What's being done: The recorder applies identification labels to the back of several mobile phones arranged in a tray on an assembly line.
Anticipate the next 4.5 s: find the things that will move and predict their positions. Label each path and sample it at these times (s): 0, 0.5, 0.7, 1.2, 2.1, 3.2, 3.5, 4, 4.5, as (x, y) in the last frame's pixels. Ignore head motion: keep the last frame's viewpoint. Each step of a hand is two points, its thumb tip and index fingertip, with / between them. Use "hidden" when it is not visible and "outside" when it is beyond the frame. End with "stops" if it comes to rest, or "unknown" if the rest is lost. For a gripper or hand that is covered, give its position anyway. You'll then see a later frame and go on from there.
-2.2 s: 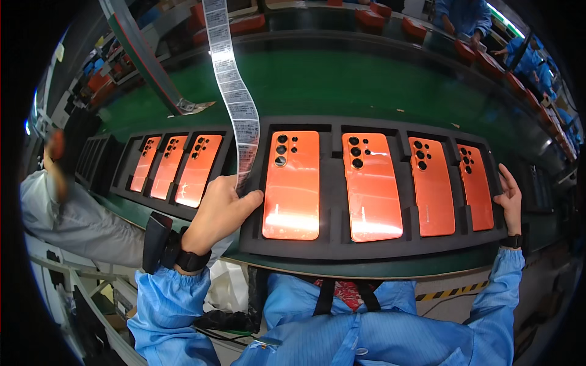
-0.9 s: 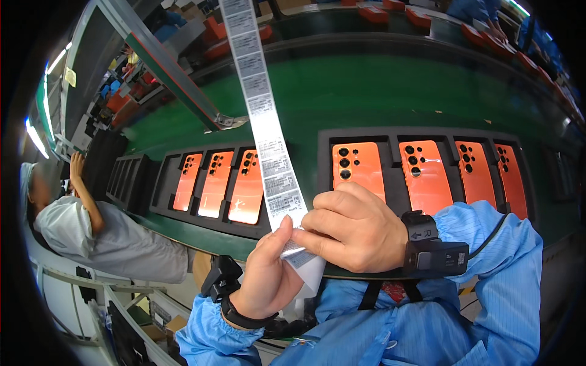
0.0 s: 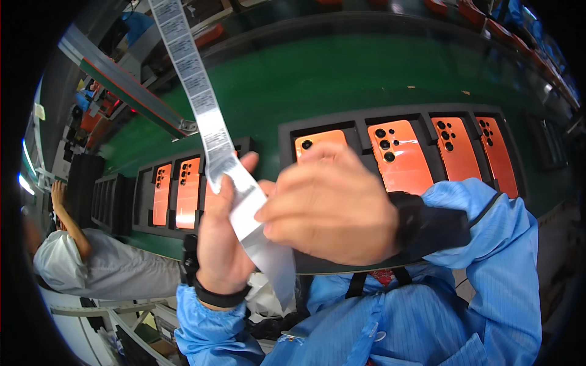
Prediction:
long label backing strip: (216, 142) (286, 135) (319, 127) (239, 130) (277, 83) (291, 104) stops
small printed identification label: (311, 191) (364, 119) (369, 109) (328, 108) (352, 86) (338, 196) stops
small printed identification label: (287, 209) (322, 219) (340, 201) hidden hidden (291, 113) stops
clear protective phone film: (325, 167) (325, 167) (325, 167) hidden hidden (325, 140) stops
left hand: (219, 175)/(253, 158) (311, 256)/(319, 232) (315, 252)/(315, 240) (281, 249)/(287, 245) (290, 205)/(299, 192) (313, 117)/(311, 124) stops
right hand: (294, 229)/(286, 219) (387, 117)/(382, 101) (391, 106)/(386, 98) (362, 106)/(361, 102) (366, 89)/(362, 93) (338, 188)/(347, 184) (338, 189)/(347, 185) (337, 189)/(348, 185) (340, 202)/(348, 185)

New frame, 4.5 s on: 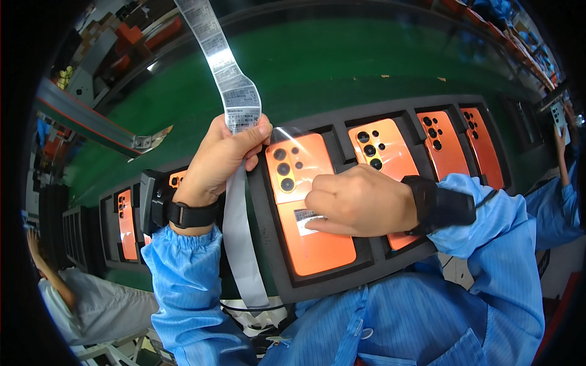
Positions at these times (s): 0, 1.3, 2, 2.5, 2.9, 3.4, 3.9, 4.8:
long label backing strip: (242, 105) (225, 122) (251, 115) (266, 114) (257, 149) (226, 169) (224, 188) (296, 87)
small printed identification label: (243, 119) (318, 261) (481, 234) (468, 164) (458, 133) (444, 121) (451, 101) (401, 194)
small printed identification label: (240, 97) (277, 205) hidden hidden hidden hidden hidden (300, 95)
clear protective phone film: (293, 149) (319, 177) stops
clear protective phone film: (395, 182) (395, 182) (395, 182) (395, 182) (395, 182) (395, 182) (395, 182) (372, 127)
left hand: (271, 123)/(268, 131) (297, 239)/(316, 203) (269, 159)/(285, 133) (363, 257)/(369, 238) (347, 257)/(348, 242) (341, 268)/(345, 249) (375, 273)/(382, 254) (327, 95)/(327, 104)
right hand: (316, 225)/(324, 206) (326, 253)/(313, 244) (434, 229)/(448, 223) (459, 154)/(465, 146) (428, 132)/(433, 132) (420, 125)/(419, 115) (441, 104)/(432, 102) (386, 191)/(395, 184)

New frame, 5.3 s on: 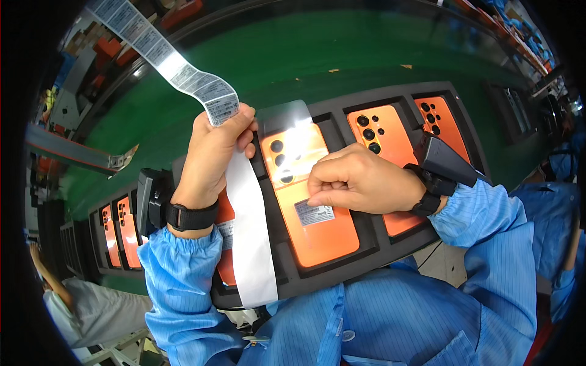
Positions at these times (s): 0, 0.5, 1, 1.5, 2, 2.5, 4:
long label backing strip: (218, 101) (216, 99) (217, 96) (219, 100) (184, 125) (223, 107) (264, 131)
small printed identification label: (314, 212) (314, 213) (312, 212) (307, 200) stops
small printed identification label: (222, 110) (220, 110) (223, 108) (237, 142) (265, 199) (298, 203) (464, 115)
clear protective phone film: (288, 135) (287, 135) (291, 133) (291, 153) hidden hidden hidden
left hand: (252, 106)/(252, 113) (251, 106)/(251, 114) (251, 106)/(253, 118) (243, 118)/(256, 136) (289, 208)/(304, 171) (272, 163)/(320, 151) (382, 234)/(387, 220)
right hand: (314, 203)/(324, 195) (311, 203)/(319, 196) (318, 218)/(324, 196) (297, 171)/(286, 78) (298, 228)/(282, 201) (339, 218)/(340, 215) (477, 132)/(489, 96)

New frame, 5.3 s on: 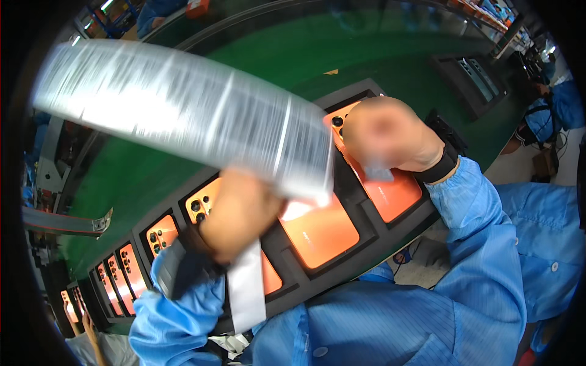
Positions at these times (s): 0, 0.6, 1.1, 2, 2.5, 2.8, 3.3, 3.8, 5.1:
long label backing strip: (238, 124) (182, 123) (181, 119) (179, 122) (183, 111) (195, 90) (163, 93) (159, 123) (159, 75)
small printed identification label: (377, 170) (305, 218) (306, 220) (305, 224) (305, 213) stops
clear protective phone film: (298, 197) (253, 147) (252, 146) (253, 151) (250, 156) hidden hidden hidden hidden
left hand: (285, 190)/(281, 183) (213, 126)/(220, 128) (213, 127)/(221, 129) (213, 132)/(219, 133) (219, 124)/(230, 127) (250, 112)/(251, 115) (256, 105)/(261, 115) (213, 145)/(225, 113) (235, 82)/(269, 83)
right hand: (365, 146)/(356, 146) (303, 210)/(307, 203) (304, 209)/(308, 203) (304, 216)/(311, 206) (299, 224)/(246, 173) (301, 197)/(266, 132) (304, 179)/(282, 85) (294, 212)/(283, 200) (296, 113)/(259, 102)

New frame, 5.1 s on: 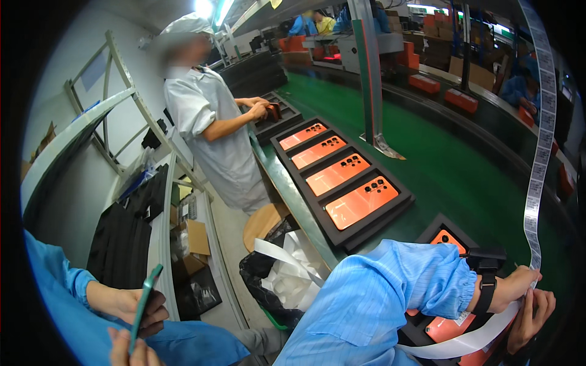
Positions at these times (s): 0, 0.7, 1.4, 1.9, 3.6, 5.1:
long label backing strip: (533, 210) (526, 236) (540, 240) (540, 249) (557, 241) (490, 320)
left hand: (540, 271)/(537, 282) (529, 254)/(535, 263) (538, 266)/(539, 281) (535, 272)/(535, 285) (546, 266)/(545, 265) outside
right hand: (528, 306)/(535, 290) (515, 299)/(526, 284) (521, 297)/(533, 283) (521, 300)/(527, 297) unknown

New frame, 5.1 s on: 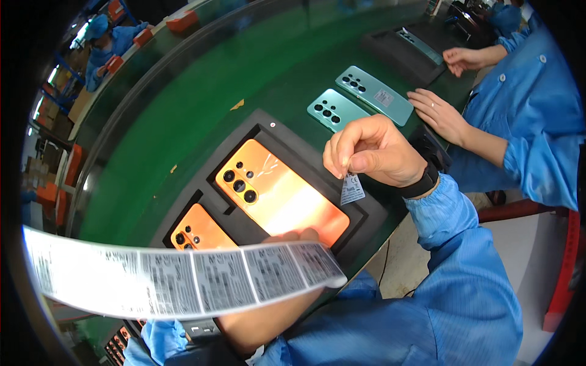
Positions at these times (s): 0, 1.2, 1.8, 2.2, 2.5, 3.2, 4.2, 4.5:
long label backing strip: (192, 282) (171, 142) (173, 141) (172, 145) (174, 139) (164, 133) (71, 215) hidden
small printed identification label: (352, 188) (293, 214) (292, 216) (294, 219) (295, 212) (291, 219) (304, 202) (304, 202)
clear protective phone film: (282, 197) (239, 173) (239, 167) (239, 172) (239, 169) (233, 167) (295, 196) (295, 196)
left hand: (319, 261)/(311, 266) (210, 160)/(209, 169) (212, 162)/(209, 171) (208, 168)/(208, 176) (205, 171)/(207, 176) (199, 161)/(202, 170) (130, 165)/(150, 175) (87, 302)/(106, 298)
right hand: (353, 164)/(347, 166) (286, 202)/(292, 194) (287, 205)/(291, 197) (288, 214)/(291, 201) (297, 221)/(290, 193) (288, 214)/(280, 207) unknown

